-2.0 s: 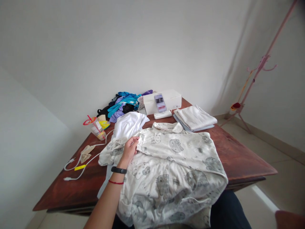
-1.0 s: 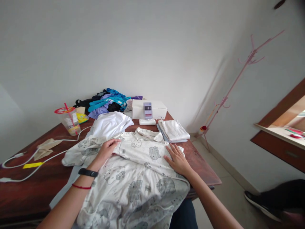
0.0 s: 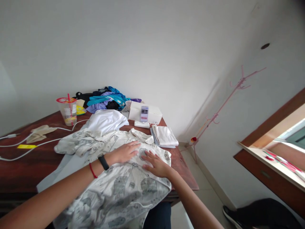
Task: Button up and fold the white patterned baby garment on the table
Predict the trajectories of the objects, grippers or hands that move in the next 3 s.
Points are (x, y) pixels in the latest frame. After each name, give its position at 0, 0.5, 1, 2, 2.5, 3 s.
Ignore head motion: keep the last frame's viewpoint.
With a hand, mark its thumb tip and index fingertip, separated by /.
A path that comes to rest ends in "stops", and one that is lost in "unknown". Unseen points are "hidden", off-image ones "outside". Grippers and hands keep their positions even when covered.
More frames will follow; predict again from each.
white patterned baby garment: (123, 175) (130, 168) (130, 165) (131, 168) (126, 172) (128, 173)
left hand: (137, 151)/(142, 145) (138, 149)/(140, 142) (139, 152)/(139, 141) (133, 146)/(136, 141) (87, 145)/(85, 139) (77, 136)/(73, 138)
right hand: (144, 167)/(142, 157) (139, 146)/(139, 150) (140, 147)/(140, 149) (144, 145)/(143, 147) (144, 147)/(143, 149) (143, 148)/(142, 150)

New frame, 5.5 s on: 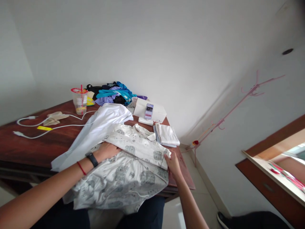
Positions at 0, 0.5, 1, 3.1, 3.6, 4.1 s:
white patterned baby garment: (130, 165) (130, 166) (126, 164) (121, 163) stops
right hand: (165, 154)/(167, 150) (165, 157)/(169, 152) (167, 159)/(171, 158) (154, 154)/(153, 146) (164, 153)/(158, 150) (161, 149)/(157, 147)

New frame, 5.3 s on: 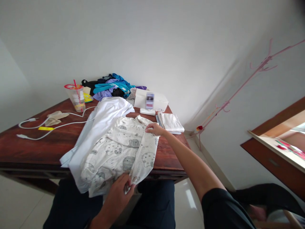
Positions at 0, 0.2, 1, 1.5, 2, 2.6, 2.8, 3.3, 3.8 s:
white patterned baby garment: (124, 153) (124, 154) (125, 154) (124, 153) (123, 150) (124, 151) (123, 151) (127, 150) (136, 153)
left hand: (132, 184)/(130, 188) (121, 190)/(123, 188) (105, 210)/(109, 201) (151, 159)/(156, 155) (148, 159)/(152, 146) (118, 124)/(113, 120) (121, 121)/(114, 116) (130, 121)/(135, 116) (141, 131)/(146, 122)
right hand: (145, 131)/(146, 130) (145, 130)/(147, 130) (151, 132)/(153, 124) (149, 141)/(145, 135) (144, 132)/(145, 126) (144, 131)/(146, 125) (144, 131)/(146, 125) (144, 131)/(146, 125) (145, 126)/(145, 131)

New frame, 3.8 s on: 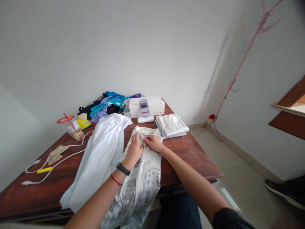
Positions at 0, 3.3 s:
left hand: (140, 145)/(142, 135) outside/(138, 213)
right hand: (143, 139)/(144, 144) (143, 135)/(144, 134)

